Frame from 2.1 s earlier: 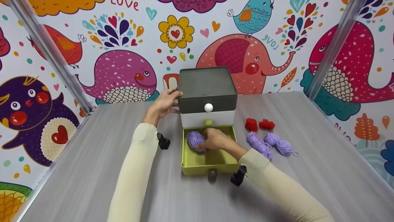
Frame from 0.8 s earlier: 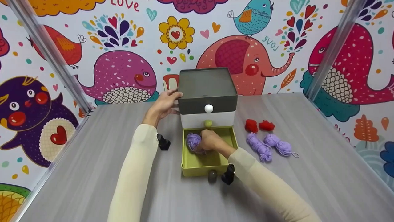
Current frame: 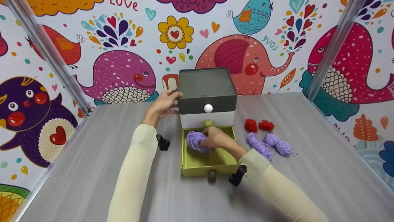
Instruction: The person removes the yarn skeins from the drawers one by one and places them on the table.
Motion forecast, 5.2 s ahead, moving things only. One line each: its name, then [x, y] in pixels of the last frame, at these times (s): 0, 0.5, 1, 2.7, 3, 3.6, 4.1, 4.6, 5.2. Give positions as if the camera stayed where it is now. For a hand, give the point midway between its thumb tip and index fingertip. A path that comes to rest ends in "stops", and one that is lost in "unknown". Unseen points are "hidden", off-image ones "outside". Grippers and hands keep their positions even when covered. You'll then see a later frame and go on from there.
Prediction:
large oval lavender yarn skein: [198, 141] [205, 140] [220, 133] [297, 134] [305, 136] [304, 139] [303, 142] stops
right hand: [202, 145] [208, 144] [223, 136] [299, 135] [308, 138] unknown

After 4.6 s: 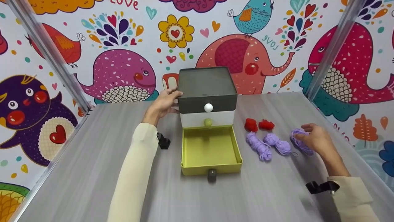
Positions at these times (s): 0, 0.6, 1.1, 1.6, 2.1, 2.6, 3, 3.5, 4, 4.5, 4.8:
lime green drawer with dark knob: [211, 151] [211, 151] [211, 151] [211, 151] [211, 151] [211, 151] [210, 151] [209, 149] [209, 145] [209, 141] [210, 139]
right hand: [296, 134] [266, 130] [248, 141] [232, 161] [221, 176] [213, 181] [209, 180] [208, 179] [209, 172] [208, 164] [209, 159]

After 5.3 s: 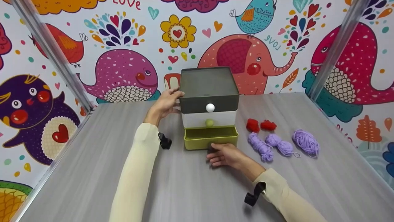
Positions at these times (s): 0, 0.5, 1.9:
right hand: [210, 151] [209, 145] [208, 139]

